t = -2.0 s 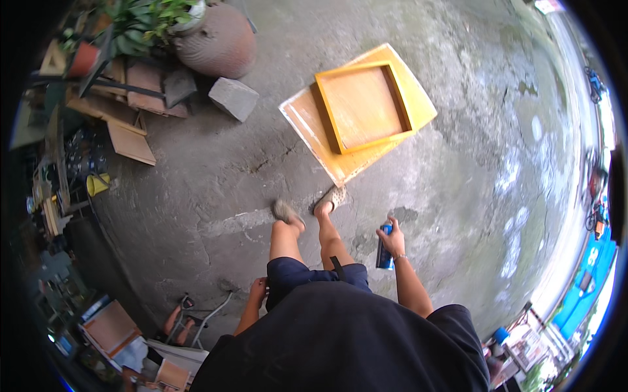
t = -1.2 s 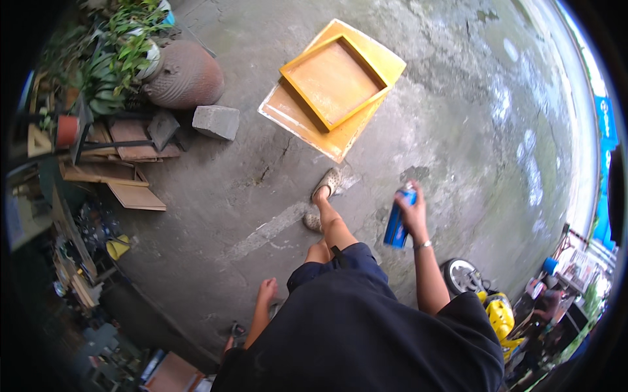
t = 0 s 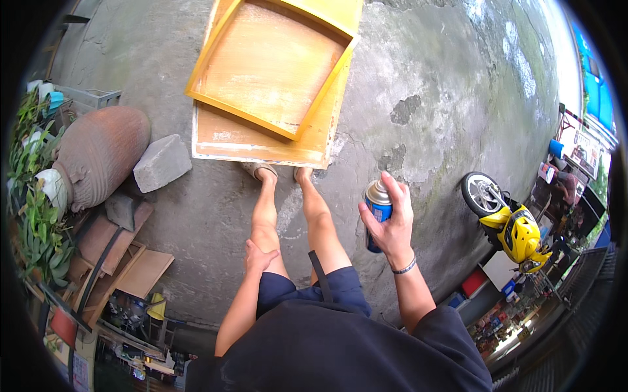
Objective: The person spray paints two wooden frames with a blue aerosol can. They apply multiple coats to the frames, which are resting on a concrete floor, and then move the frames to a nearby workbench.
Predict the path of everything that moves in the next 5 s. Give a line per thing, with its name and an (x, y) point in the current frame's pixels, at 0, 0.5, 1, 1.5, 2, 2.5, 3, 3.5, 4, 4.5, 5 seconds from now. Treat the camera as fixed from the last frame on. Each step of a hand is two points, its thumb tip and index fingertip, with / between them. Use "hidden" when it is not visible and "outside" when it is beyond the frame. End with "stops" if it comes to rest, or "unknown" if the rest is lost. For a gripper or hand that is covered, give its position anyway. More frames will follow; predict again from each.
blue aerosol spray can: (377, 216) (432, 95) (402, 118) (383, 157) (404, 127) (339, 213) (398, 138) (335, 220) (428, 72) (332, 233) (427, 133)
left hand: (279, 253)/(245, 238) (289, 254)/(260, 245) (289, 256)/(261, 248) (290, 255)/(261, 247) (290, 255)/(262, 247) (289, 256)/(262, 247) (288, 256)/(262, 247) (289, 254)/(261, 245) (292, 254)/(265, 246) (292, 253)/(263, 245) (282, 252)/(252, 241)
right hand: (363, 207)/(386, 174) (425, 68)/(452, 52) (388, 96)/(408, 73) (366, 142)/(384, 110) (393, 99)/(418, 79) (327, 221)/(334, 188) (391, 111)/(421, 91) (325, 231)/(327, 197) (426, 45)/(449, 32) (324, 250)/(317, 217) (446, 113)/(462, 115)

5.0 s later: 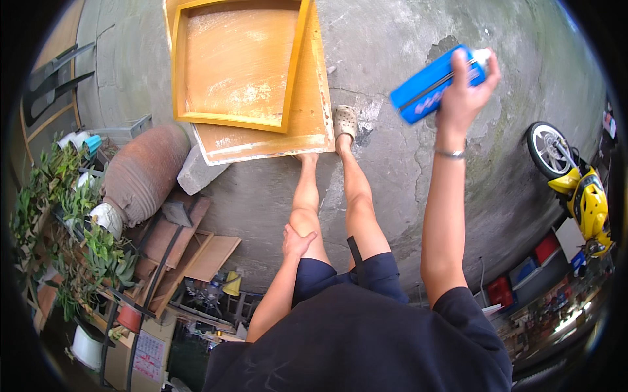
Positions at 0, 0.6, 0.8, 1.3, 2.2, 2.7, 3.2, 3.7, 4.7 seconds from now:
blue aerosol spray can: (438, 85) (410, 134) (280, 217) (231, 90) (215, 118) (214, 97) (212, 100) (209, 28) (209, 29)
left hand: (316, 233)/(288, 224) (309, 229)/(280, 218) (318, 233)/(287, 218) (301, 225)/(276, 216) stops
right hand: (456, 51)/(486, 50) (420, 112)/(423, 97) (263, 208)/(281, 155) (214, 63)/(240, 32) (203, 104)/(218, 69) (196, 87)/(213, 53) (198, 93)/(208, 56) (193, 7)/outside (193, 14)/outside

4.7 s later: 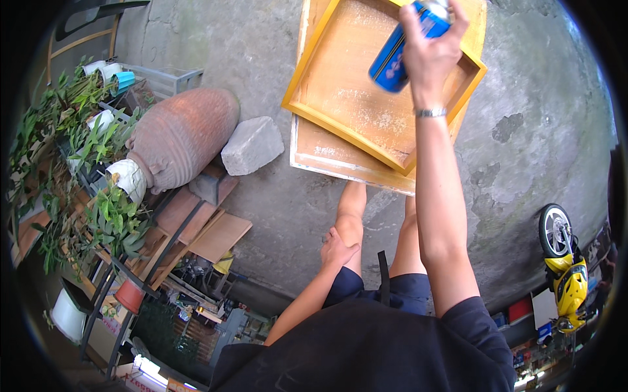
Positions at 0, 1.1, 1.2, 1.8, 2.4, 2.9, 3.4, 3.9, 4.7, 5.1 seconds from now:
blue aerosol spray can: (408, 46) (442, 317) (447, 316) (403, 379) (535, 345) hidden hidden hidden hidden hidden
left hand: (358, 246)/(333, 230) (261, 222)/(257, 213) (261, 222)/(257, 213) (276, 220)/(272, 208) (376, 230)/(371, 224) (445, 228)/(436, 225) (526, 182)/(517, 180) (571, 127)/(545, 137) (586, 139)/(580, 139) (566, 174)/(565, 173)
right hand: (401, 15)/(440, 3) (469, 333)/(485, 306) (471, 335)/(484, 309) outside/(428, 378) (554, 355)/(562, 330) unknown

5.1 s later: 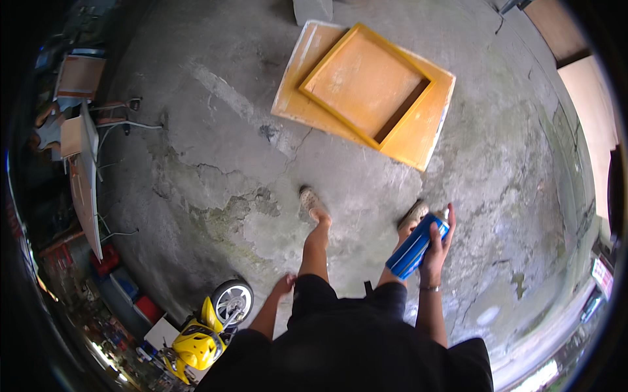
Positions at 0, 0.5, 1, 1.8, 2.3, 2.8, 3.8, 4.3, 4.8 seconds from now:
blue aerosol spray can: (417, 245) (331, 206) (282, 163) (299, 156) (298, 257) (248, 240) (303, 160) (332, 175) (316, 247)
yellow wooden tray frame: (365, 85) (365, 85) (365, 85) (355, 78) (364, 86) (373, 85) (362, 89) (363, 82) (357, 61)
yellow-stained board with white edges: (364, 94) (364, 94) (359, 94) (347, 94) (357, 98) (366, 97) (358, 99) (361, 93) (352, 80)
left hand: (295, 277)/(295, 277) (224, 122)/(224, 122) (312, 21)/(314, 15) (294, 42)/(295, 50) (287, 83)/(290, 89) (302, 96)/(309, 105) (336, 28)/(338, 29) (306, 36)/(309, 40) (285, 161)/(271, 163)
right hand: (433, 224)/(449, 206) (349, 191)/(357, 182) (308, 160)/(306, 154) (321, 155)/(325, 157) (313, 277)/(324, 279) (261, 263)/(270, 264) (325, 173)/(333, 177) (355, 177)/(366, 180) (337, 259)/(345, 256)

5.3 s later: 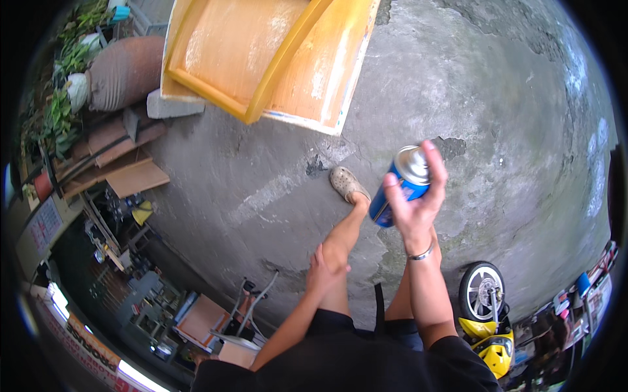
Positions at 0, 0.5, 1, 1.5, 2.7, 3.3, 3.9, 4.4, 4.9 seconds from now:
blue aerosol spray can: (399, 187) (414, 70) (359, 147) (395, 94) (305, 197) (347, 150) (309, 192) (311, 199) (360, 96)
left hand: (345, 264)/(319, 243) (350, 265)/(328, 247) (349, 266)/(327, 248) (339, 273)/(316, 253) (330, 274)/(312, 255) (332, 274)/(314, 255) (333, 272)/(315, 254) (333, 270)/(315, 252) (338, 267)/(319, 249)
right hand: (387, 176)/(425, 146) (406, 42)/(447, 27) (341, 134)/(367, 97) (392, 64)/(429, 45) (290, 185)/(313, 160) (344, 127)/(388, 112) (291, 186)/(311, 156) (294, 196)/(312, 166) (339, 77)/(374, 45)

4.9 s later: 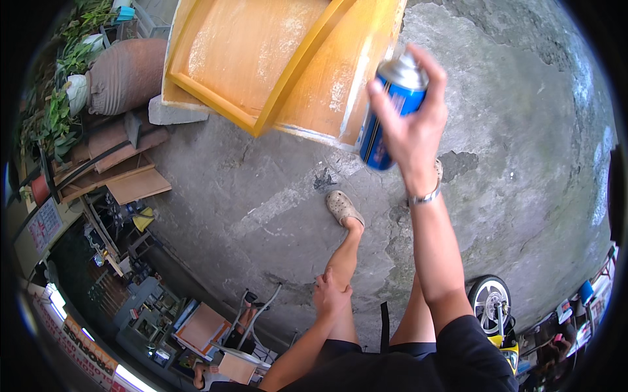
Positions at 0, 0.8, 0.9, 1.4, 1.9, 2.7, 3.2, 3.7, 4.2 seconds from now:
blue aerosol spray can: (392, 110) (413, 103) (437, 70) (382, 177) (442, 82) (386, 150) (314, 244) (364, 187) (338, 205)
right hand: (369, 86)/(409, 52) (388, 81)/(425, 48) (425, 37)/(463, 22) (356, 176)/(381, 127) (445, 46)/(485, 36) (376, 120)/(422, 96) (297, 245)/(312, 211) (352, 164)/(403, 140) (317, 189)/(350, 158)

